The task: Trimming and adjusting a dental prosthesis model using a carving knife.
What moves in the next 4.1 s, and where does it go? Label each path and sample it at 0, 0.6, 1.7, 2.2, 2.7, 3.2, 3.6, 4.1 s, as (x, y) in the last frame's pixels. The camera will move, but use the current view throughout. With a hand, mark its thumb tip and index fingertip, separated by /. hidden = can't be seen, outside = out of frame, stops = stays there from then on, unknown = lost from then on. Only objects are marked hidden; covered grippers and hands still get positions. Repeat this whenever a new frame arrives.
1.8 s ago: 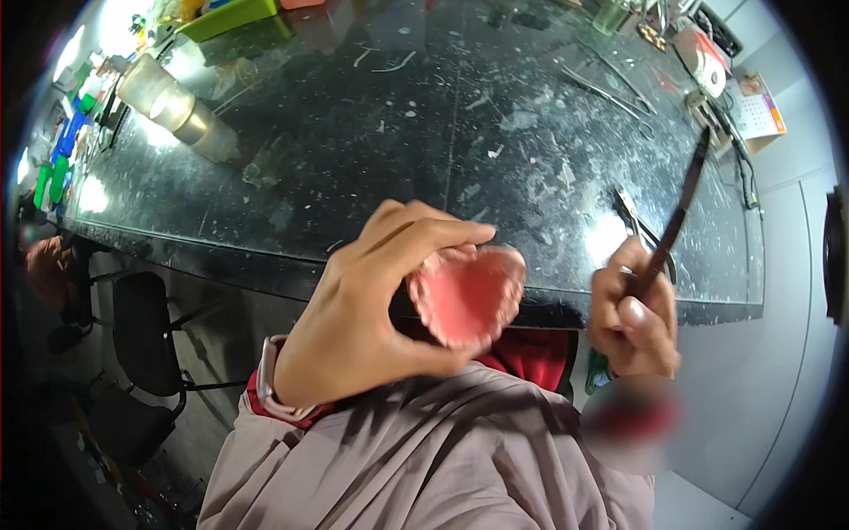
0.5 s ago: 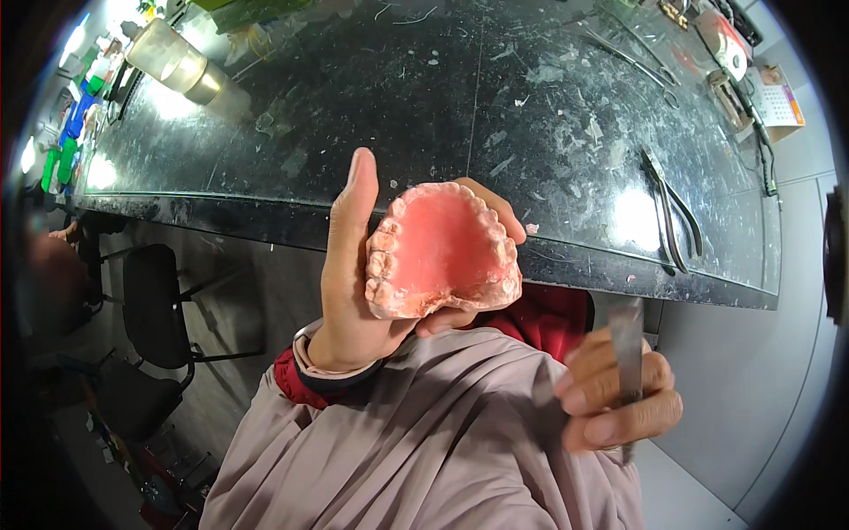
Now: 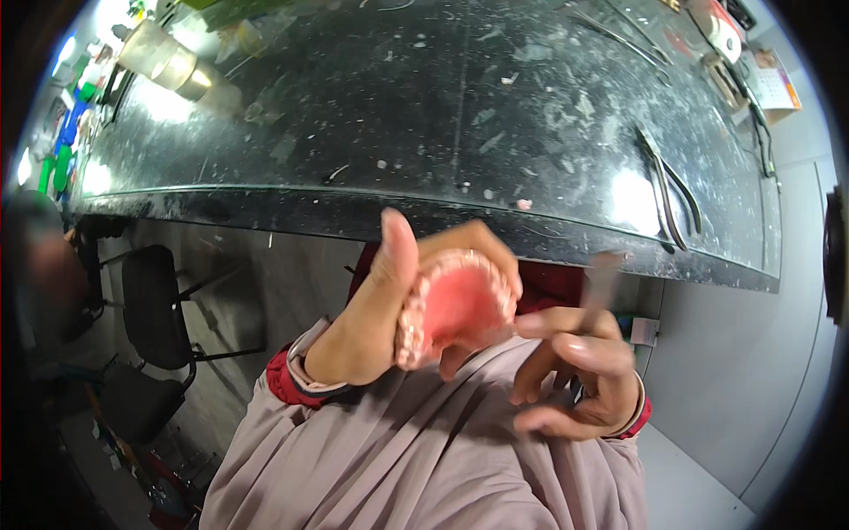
pink wax denture model: (455, 305) (450, 310) (439, 296) (416, 287) (420, 316) (424, 315) (421, 304) (424, 305)
metal carving knife: (586, 331) (525, 361) (477, 331) (455, 322) (466, 355) (465, 345) (454, 342) (453, 342)
left hand: (366, 187)/(503, 288) (435, 265)/(475, 298) (431, 262)/(459, 296) (399, 258)/(430, 271) (407, 275)/(450, 300) (413, 278)/(452, 310) (406, 274)/(440, 295) (403, 274)/(443, 292)
right hand: (524, 421)/(548, 343) (536, 382)/(522, 352) (493, 352)/(468, 322) (463, 347)/(447, 306) (490, 374)/(464, 347) (487, 370)/(457, 337) (476, 364)/(444, 334) (464, 368)/(441, 333)

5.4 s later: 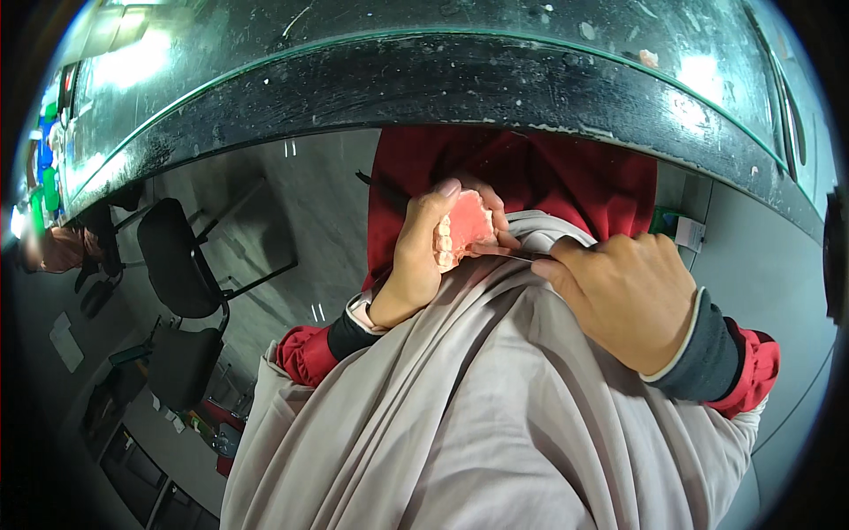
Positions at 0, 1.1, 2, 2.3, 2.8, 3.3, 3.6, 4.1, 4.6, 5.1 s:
pink wax denture model: (464, 227) (445, 197) (390, 261) (349, 271) (367, 254) (360, 265) (369, 260) (361, 253) (351, 241) (381, 224)
metal carving knife: (544, 262) (502, 218) (660, 290) (585, 243) (550, 294) (489, 294) (491, 276) (498, 278) (493, 278) (543, 320)
left hand: (441, 176)/(496, 208) (417, 175)/(456, 180) (391, 258)/(385, 244) (276, 206)/(395, 221) (293, 179)/(404, 205) (296, 235)/(426, 200) (387, 264)/(416, 204) (275, 221)/(401, 184) (266, 210)/(372, 180) (309, 168)/(416, 171)
right hand: (552, 271)/(579, 268) (500, 243)/(505, 207) (626, 316)/(616, 244) (577, 290)/(552, 257) (594, 308)/(533, 297) (553, 312)/(463, 280) (559, 296)/(463, 258) (556, 307)/(478, 257) (550, 311)/(480, 264) (555, 258)/(526, 202)

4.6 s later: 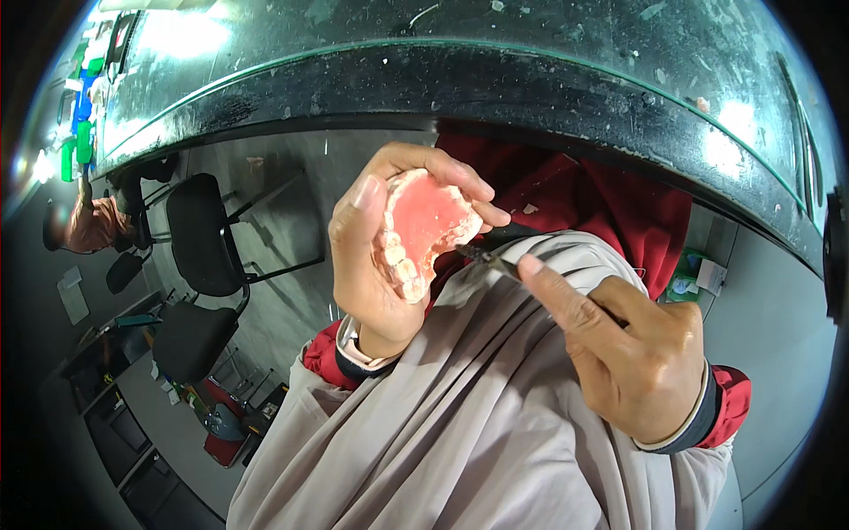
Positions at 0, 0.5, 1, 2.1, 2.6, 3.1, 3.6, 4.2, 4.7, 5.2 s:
pink wax denture model: (426, 228) (452, 217) (498, 263) (517, 260) (483, 208) (442, 224) (457, 219) (529, 189) (522, 193) (530, 224)
metal carving knife: (547, 284) (586, 328) (511, 345) (518, 320) (570, 298) (564, 296) (540, 277) (556, 242) (583, 249) (582, 263)
left hand: (348, 183)/(451, 175) (393, 152)/(488, 175) (507, 201)/(545, 263) (524, 218)/(550, 258) (441, 139)/(541, 163) (378, 154)/(468, 190) (401, 168)/(482, 188) (508, 157)/(537, 171) (492, 164)/(528, 164) (512, 179)/(551, 203)
right hand: (592, 322)/(540, 267) (602, 272)/(584, 216) (530, 323)/(521, 299) (535, 303)/(532, 305) (584, 285)/(573, 274) (606, 329)/(553, 293) (570, 309)/(530, 276) (566, 254)/(559, 242) (573, 256)/(572, 240) (592, 280)/(582, 261)

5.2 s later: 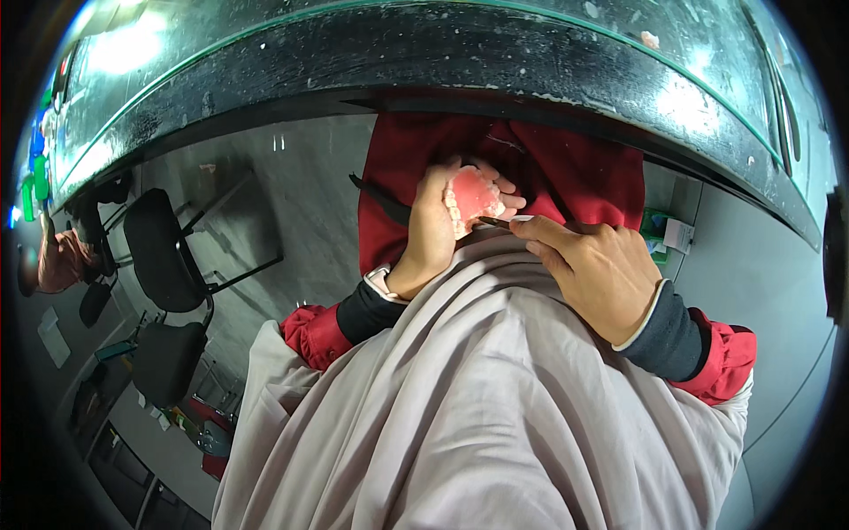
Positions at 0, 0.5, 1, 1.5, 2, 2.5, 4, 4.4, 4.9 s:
pink wax denture model: (472, 197) (450, 170) (452, 164) (451, 165) (416, 156) (413, 174) outside outside (300, 13)
metal carving knife: (533, 233) (504, 204) (502, 202) (503, 201) (480, 185) (489, 181) (557, 104) (521, 100) (722, 67)
left hand: (447, 153)/(493, 174) (421, 148)/(460, 147) (434, 146)/(459, 143) (423, 141)/(453, 138) (403, 136)/(418, 132) (391, 153)/(412, 145) outside outside outside
right hand: (545, 251)/(533, 232) (506, 222)/(497, 202) (509, 217)/(499, 199) (513, 224)/(505, 203) (487, 206)/(472, 187) (497, 196)/(474, 174) (568, 155)/(536, 64) (535, 153)/(517, 74) (752, 149)/(741, 134)

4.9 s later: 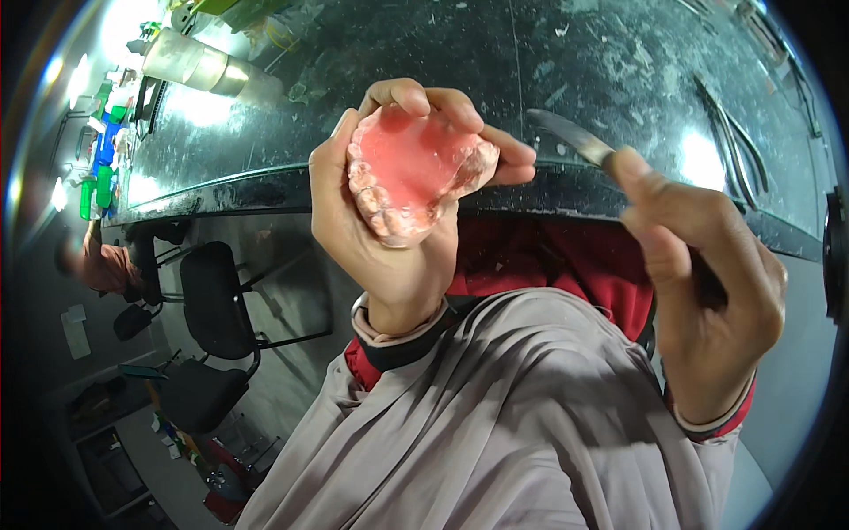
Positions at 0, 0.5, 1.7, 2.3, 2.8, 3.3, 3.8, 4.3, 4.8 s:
pink wax denture model: (414, 170) (419, 168) (415, 175) (444, 175) (461, 171) (455, 188) (439, 182) (437, 191) (582, 243)
metal carving knife: (624, 168) (561, 250) (513, 242) (582, 225) (567, 213) (532, 224) (553, 237) (552, 232) (695, 344)
left hand: (346, 113)/(429, 97) (353, 90)/(438, 104) (355, 88)/(421, 98) (359, 82)/(495, 105) (391, 85)/(482, 104) (400, 139)/(465, 127) (317, 149)/(455, 109) (333, 147)/(474, 121) (543, 131)/(647, 200)
right hand: (646, 211)/(643, 205) (587, 284)/(568, 243) (568, 276)/(519, 215) (634, 263)/(591, 202) (611, 253)/(559, 184) (553, 260)/(531, 207) (576, 277)/(547, 222) (577, 273)/(552, 219) (622, 311)/(678, 265)

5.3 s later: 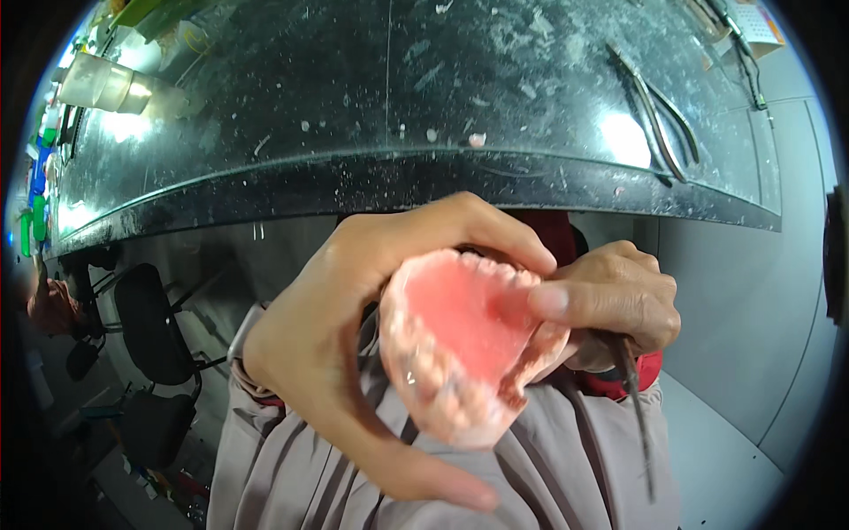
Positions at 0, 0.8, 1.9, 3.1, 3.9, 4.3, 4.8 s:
pink wax denture model: (467, 338) (432, 206) (435, 213) (425, 207) (421, 196) (418, 186) (422, 182)
metal carving knife: (626, 364) (605, 187) (544, 229) (540, 206) (501, 224) (495, 212) (482, 220)
left hand: (431, 522)/(544, 261) (456, 265)/(472, 161) (445, 255)/(478, 159) (437, 219)/(437, 147) (429, 231)/(461, 158) (427, 228)/(461, 158) (430, 222)/(460, 154)
right hand: (519, 347)/(533, 289) (635, 222)/(595, 169) (555, 253)/(540, 216) (579, 237)/(536, 184) (507, 246)/(501, 224) (499, 240)/(492, 220) (478, 241)/(473, 215)

